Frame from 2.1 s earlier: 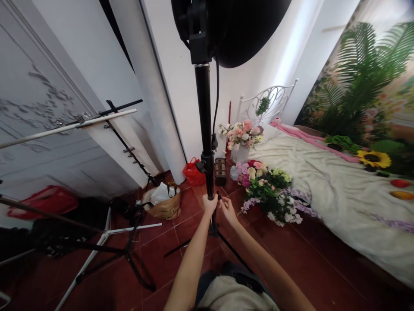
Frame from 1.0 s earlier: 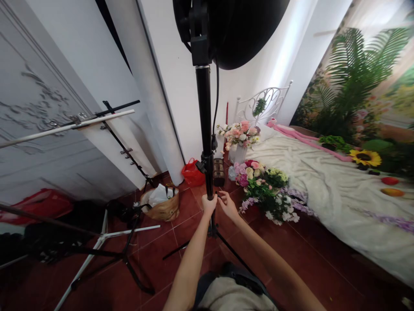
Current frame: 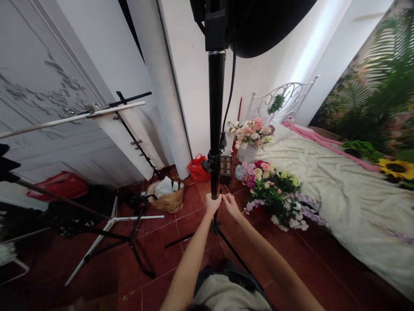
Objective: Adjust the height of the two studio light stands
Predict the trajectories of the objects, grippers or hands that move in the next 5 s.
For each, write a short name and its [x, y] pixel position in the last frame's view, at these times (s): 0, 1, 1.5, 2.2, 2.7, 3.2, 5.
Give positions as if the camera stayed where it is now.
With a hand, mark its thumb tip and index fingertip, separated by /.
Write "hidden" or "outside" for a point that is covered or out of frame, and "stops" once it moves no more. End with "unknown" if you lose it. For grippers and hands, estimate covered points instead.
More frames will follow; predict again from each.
light stand with black dome reflector lamp: [215, 151] [219, 153] [210, 147] [261, 272] hidden hidden hidden
left hand: [221, 195]/[218, 200] [222, 197]/[219, 201] [224, 195]/[220, 197] [295, 290]/[286, 277] unknown
right hand: [224, 197]/[224, 201] [229, 231]/[229, 232] [268, 275]/[264, 275] unknown

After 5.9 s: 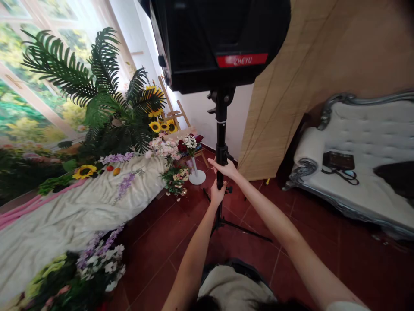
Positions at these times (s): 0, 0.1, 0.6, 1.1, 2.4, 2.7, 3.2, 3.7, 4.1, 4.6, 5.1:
light stand with black ZHEYU studio light: [221, 151] [222, 147] [220, 142] [220, 142] [220, 142] [220, 143] [218, 142] [217, 143] [215, 142] [219, 142] [221, 225]
left hand: [226, 183]/[224, 181] [226, 183]/[224, 182] [226, 183]/[224, 183] [226, 182]/[225, 182] [226, 182]/[224, 183] [227, 183]/[225, 183] [227, 182]/[225, 183] [229, 182]/[226, 183] [230, 181]/[226, 181] [231, 254]/[230, 252] outside
right hand: [210, 160]/[215, 168] [209, 155]/[215, 163] [209, 151]/[214, 160] [235, 198]/[231, 189] [229, 188]/[235, 191] [233, 185]/[231, 193] [231, 189]/[230, 190] [231, 187]/[229, 192] [232, 185]/[234, 196] [234, 187]/[237, 200] [209, 221]/[205, 230]

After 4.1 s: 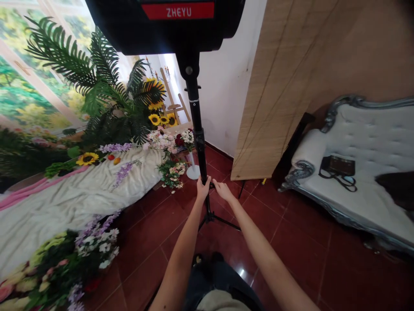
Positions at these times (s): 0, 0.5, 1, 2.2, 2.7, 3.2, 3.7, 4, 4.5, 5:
light stand with black ZHEYU studio light: [199, 138] [204, 139] [199, 218] hidden hidden hidden hidden hidden hidden hidden
left hand: [210, 177]/[209, 177] [206, 245]/[206, 243] outside unknown
right hand: [214, 181]/[215, 191] [215, 183]/[217, 196] [188, 213]/[184, 221] unknown

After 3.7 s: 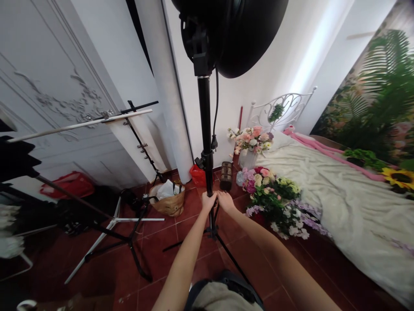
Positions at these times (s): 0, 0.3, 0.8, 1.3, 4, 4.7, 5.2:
light stand with black dome reflector lamp: [208, 152] [208, 151] [208, 153] [207, 152] [210, 181] stops
right hand: [220, 197]/[216, 193] [219, 200]/[217, 194] [223, 206]/[217, 195] [222, 215]/[223, 197] [211, 201]/[214, 191] [220, 213]/[217, 202] [221, 204]/[218, 197]

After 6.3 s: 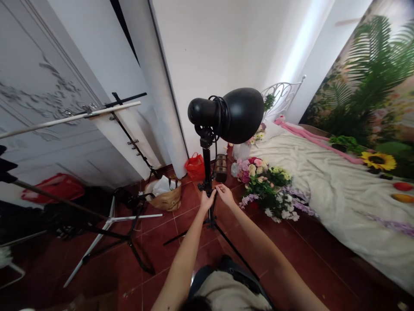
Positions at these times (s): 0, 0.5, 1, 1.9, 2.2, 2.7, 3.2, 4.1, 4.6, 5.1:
light stand with black dome reflector lamp: [208, 174] [208, 174] [208, 174] [208, 174] [210, 173] [209, 171] [203, 163] hidden hidden hidden
right hand: [217, 187]/[216, 188] [220, 193]/[216, 188] [219, 192]/[215, 188] [215, 186]/[217, 194] [214, 185]/[217, 191] [228, 233]/[227, 239] [297, 299]/[288, 305] unknown

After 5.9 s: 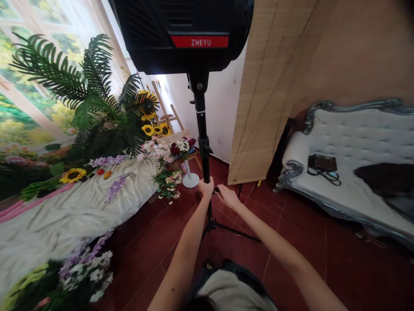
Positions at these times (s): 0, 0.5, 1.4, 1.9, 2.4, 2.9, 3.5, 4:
light stand with black ZHEYU studio light: [204, 144] [204, 145] [204, 147] [205, 167] [206, 171] stops
left hand: [212, 177]/[212, 182] [212, 177]/[212, 182] [213, 180]/[211, 182] [214, 186]/[210, 183] [214, 188]/[211, 183] [214, 187]/[212, 186] stops
right hand: [216, 195]/[218, 191] [218, 186]/[219, 190] [196, 155]/[199, 154] [199, 176]/[203, 174] [201, 179]/[204, 177] [201, 180]/[204, 177] [220, 197]/[219, 190] [218, 210]/[214, 202]

